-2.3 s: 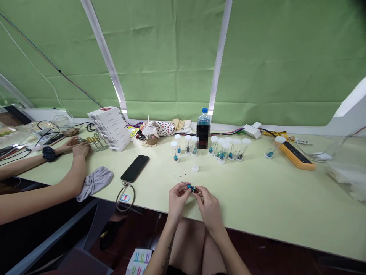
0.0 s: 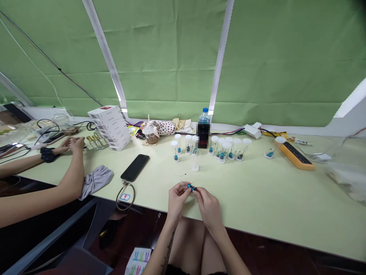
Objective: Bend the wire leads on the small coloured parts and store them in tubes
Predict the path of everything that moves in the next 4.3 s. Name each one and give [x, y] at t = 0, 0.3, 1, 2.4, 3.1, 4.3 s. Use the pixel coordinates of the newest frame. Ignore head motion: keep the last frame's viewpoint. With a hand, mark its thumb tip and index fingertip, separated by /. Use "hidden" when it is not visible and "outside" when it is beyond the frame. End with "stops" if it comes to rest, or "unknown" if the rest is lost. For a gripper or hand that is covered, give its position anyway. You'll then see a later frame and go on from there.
small blue part with wire leads: [190, 186] [190, 186] [190, 188] [194, 190] [196, 152] [194, 165]
left hand: [191, 189]/[190, 185] [191, 189]/[190, 185] [191, 190]/[190, 187] [196, 194]/[195, 187] [200, 159]/[192, 149] [192, 157]/[192, 160]
right hand: [196, 193]/[195, 191] [197, 193]/[196, 188] [197, 192]/[195, 190] [202, 181]/[197, 182] [204, 141]/[200, 145] [206, 193]/[210, 191]

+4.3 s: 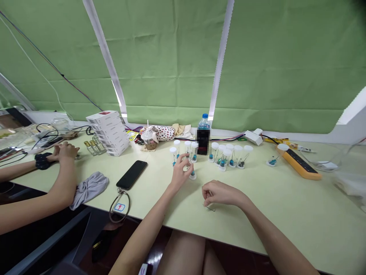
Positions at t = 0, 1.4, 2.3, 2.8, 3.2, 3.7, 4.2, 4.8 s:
small blue part with wire leads: [193, 174] [192, 184] [191, 180] [193, 179] [192, 179] [192, 177] hidden hidden
clear plastic tube: [192, 170] [196, 179] [195, 177] [197, 175] [195, 174] [195, 173] [196, 176] [196, 179]
white tube cap: hidden hidden hidden hidden hidden [187, 126] [199, 165] [198, 172]
left hand: [192, 165]/[191, 169] [201, 183]/[197, 174] [196, 183]/[194, 177] [198, 181]/[196, 176] [198, 181]/[195, 175] [198, 180]/[197, 173] [200, 180]/[199, 173] [200, 179]/[201, 176]
right hand: [206, 206]/[210, 203] [217, 187]/[221, 187] [176, 134]/[181, 138] unknown

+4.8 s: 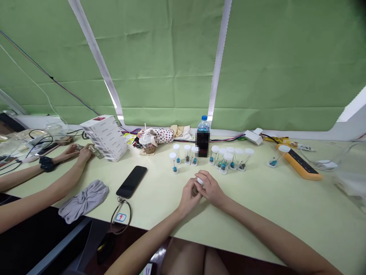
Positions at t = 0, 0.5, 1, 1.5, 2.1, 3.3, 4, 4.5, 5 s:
small blue part with wire leads: hidden hidden hidden hidden [194, 190] [201, 164] stops
clear plastic tube: [197, 187] [198, 181] [198, 178] [197, 179] [193, 183] [201, 158] stops
white tube cap: [200, 180] [196, 172] [196, 168] [194, 171] [192, 175] [202, 150] stops
white-capped tube with blue part: [174, 163] [174, 163] [174, 163] [174, 163] [174, 163] [174, 163] [167, 153] [172, 153] [173, 154]
left hand: [202, 188]/[203, 184] [202, 171]/[199, 164] [201, 169]/[199, 166] [196, 172]/[198, 170] [191, 171]/[197, 180] [179, 170]/[169, 163] [170, 159]/[168, 154] [173, 159]/[173, 154] [176, 161]/[172, 156]
right hand: [199, 184]/[194, 175] [197, 182]/[193, 172] [202, 177]/[197, 170] [198, 182]/[194, 171] [218, 194]/[220, 196] [202, 162]/[203, 156] [217, 194]/[219, 194] [228, 195]/[231, 194] [227, 197]/[229, 196]

